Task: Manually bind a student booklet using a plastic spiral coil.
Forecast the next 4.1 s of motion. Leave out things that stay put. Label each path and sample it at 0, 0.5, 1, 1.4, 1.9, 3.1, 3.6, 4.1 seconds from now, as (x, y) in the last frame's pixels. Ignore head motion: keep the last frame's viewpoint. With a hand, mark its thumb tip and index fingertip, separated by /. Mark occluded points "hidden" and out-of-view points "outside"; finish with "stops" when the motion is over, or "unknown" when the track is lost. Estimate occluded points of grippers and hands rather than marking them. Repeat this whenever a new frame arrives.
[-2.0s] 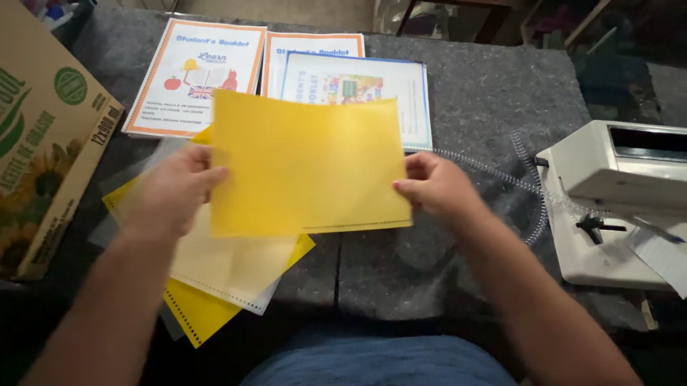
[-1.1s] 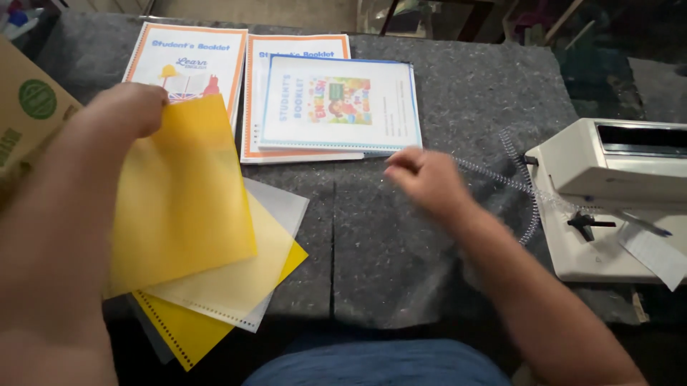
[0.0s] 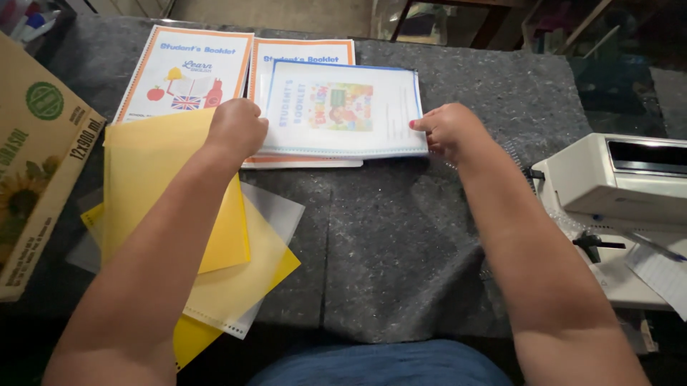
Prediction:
blue-bordered student booklet: (341, 110) (352, 109) (378, 179) (380, 182) (384, 179) (385, 180) (378, 176) (378, 167)
clear plastic spiral coil: (558, 217) (558, 217) (558, 217) (558, 217) (558, 217) (558, 217) (565, 228) (597, 243)
left hand: (266, 123)/(257, 122) (270, 117)/(250, 111) (315, 186)/(297, 181) (323, 261)/(271, 182) (309, 240)/(276, 185) (307, 240)/(276, 189) (326, 245)/(279, 187) (311, 204)/(301, 176)
right hand: (406, 125)/(414, 126) (416, 130)/(420, 114) (442, 172)/(442, 160) (431, 189)/(451, 157) (430, 222)/(449, 178) (522, 363)/(515, 350) (461, 212)/(463, 188) (458, 213)/(457, 183)

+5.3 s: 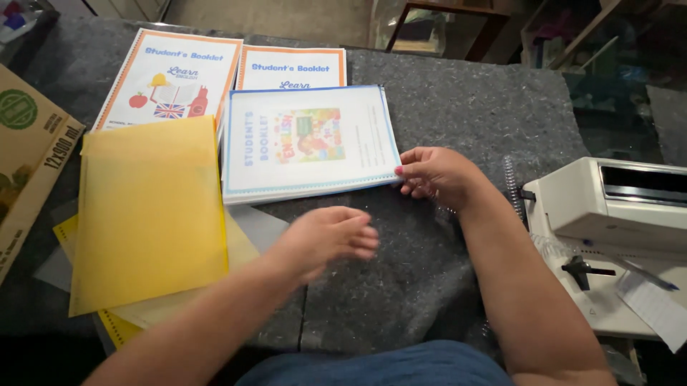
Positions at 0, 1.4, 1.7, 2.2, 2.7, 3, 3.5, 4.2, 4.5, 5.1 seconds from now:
blue-bordered student booklet: (308, 142) (312, 136) (314, 136) stops
clear plastic spiral coil: (542, 242) (446, 186) (452, 186) (450, 193) (453, 192) (458, 191) (469, 188) (488, 183) (489, 183) (496, 187)
left hand: (367, 219)/(371, 220) (378, 163)/(374, 178) (380, 165)/(380, 175) (388, 167)/(387, 171) (399, 174)/(400, 178) (398, 170)/(402, 178) (378, 165)/(395, 173) (386, 165)/(391, 181) stops
right hand: (396, 172)/(398, 164) (402, 179)/(403, 176) (407, 164)/(409, 181) (403, 171)/(410, 181) (399, 168)/(411, 191) (412, 186)/(417, 176) (421, 168)/(419, 185) (391, 183)/(392, 178) stops

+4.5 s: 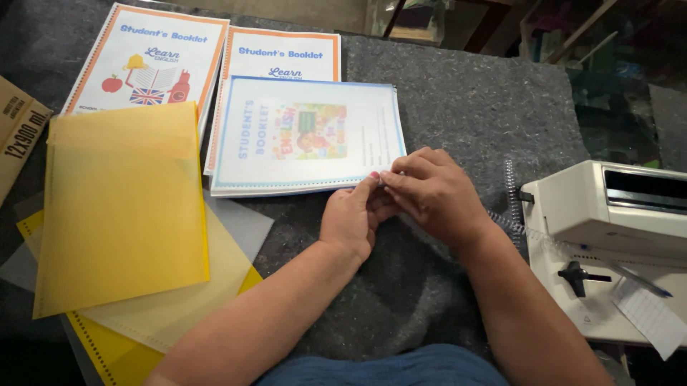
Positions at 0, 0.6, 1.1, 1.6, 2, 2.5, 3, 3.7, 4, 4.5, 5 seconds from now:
blue-bordered student booklet: (310, 134) (310, 134) (310, 132) (311, 131) (310, 130) (307, 126) (309, 129) (316, 128) (316, 127) (323, 130) (328, 129)
clear plastic spiral coil: (507, 223) (511, 224) (512, 224) (515, 227) (517, 232) (517, 228) (456, 239) (456, 232) (454, 234) (453, 241) (457, 242)
left hand: (380, 168)/(387, 181) (380, 168)/(386, 182) (380, 166)/(386, 179) (383, 166)/(387, 181) (385, 168)/(390, 182) (389, 168)/(387, 180) (361, 166)/(388, 174) (383, 173)/(387, 178) (383, 174)/(389, 181) (358, 164)/(366, 171) (363, 164)/(365, 168)
right hand: (387, 189)/(384, 180) (388, 191)/(389, 179) (398, 181)/(393, 178) (396, 182)/(394, 179) (398, 182)/(396, 178) (400, 182)/(395, 175) (407, 181)/(411, 167) (411, 179)/(419, 164) (408, 178)/(415, 159) (406, 176)/(417, 151) (406, 171)/(408, 158)

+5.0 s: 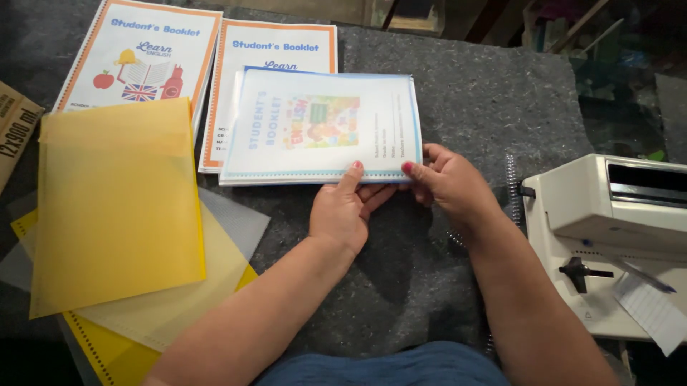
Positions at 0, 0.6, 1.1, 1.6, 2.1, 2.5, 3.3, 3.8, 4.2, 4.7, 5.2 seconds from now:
clear plastic spiral coil: (455, 238) (445, 235) (440, 221) (442, 233) (444, 235) (457, 242) (445, 235) (455, 240) (453, 237) (442, 236) (458, 246)
left hand: (360, 160)/(362, 164) (374, 164)/(373, 165) (370, 161)/(368, 174) (378, 166)/(375, 167) (376, 168)/(375, 170) (374, 168)/(372, 171) (375, 166)/(374, 169) (374, 165)/(377, 171) (375, 165)/(376, 172) (378, 168)/(383, 175) (379, 170)/(377, 176)
right hand: (404, 166)/(405, 153) (393, 172)/(401, 158) (388, 184)/(397, 160) (393, 167)/(402, 159) (398, 164)/(407, 157) (397, 169)/(404, 155) (393, 169)/(404, 155) (401, 164)/(408, 152) (400, 161)/(405, 160) (381, 177)/(398, 149) (398, 171)/(410, 150)

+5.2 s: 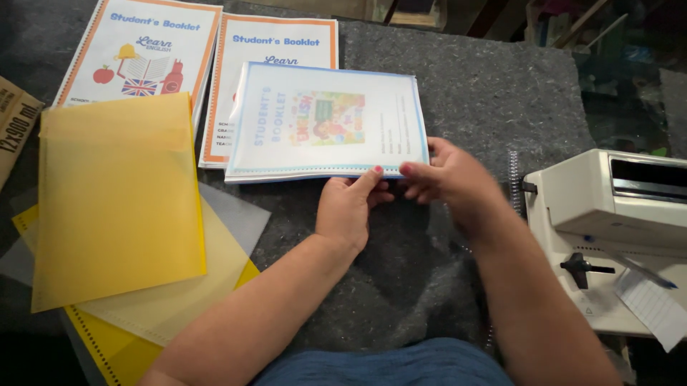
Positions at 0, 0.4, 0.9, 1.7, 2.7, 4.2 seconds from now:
blue-bordered student booklet: (328, 120) (330, 120) (330, 120) (337, 127) (340, 131) (343, 132)
clear plastic spiral coil: (459, 244) (443, 176) (482, 199) (500, 181) stops
left hand: (380, 167)/(378, 173) (379, 166)/(378, 175) (381, 166)/(379, 174) (366, 160)/(366, 170) (378, 166)/(373, 169) (383, 164)/(377, 173)
right hand: (400, 168)/(412, 147) (428, 152)/(444, 130) (396, 170)/(392, 185) (403, 164)/(407, 174) (404, 160)/(409, 186) (401, 167)/(406, 174)

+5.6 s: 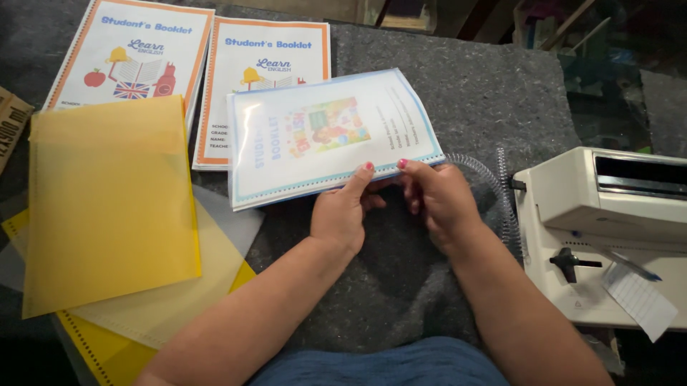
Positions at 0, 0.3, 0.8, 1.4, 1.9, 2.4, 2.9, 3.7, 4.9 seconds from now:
right hand: (402, 163)/(406, 184) (395, 163)/(401, 182) (392, 169)/(399, 176) (399, 162)/(406, 176) (399, 168)/(405, 178) (396, 159)/(400, 175) (394, 164)/(399, 181) (383, 175)/(392, 178) (393, 161)/(396, 184)

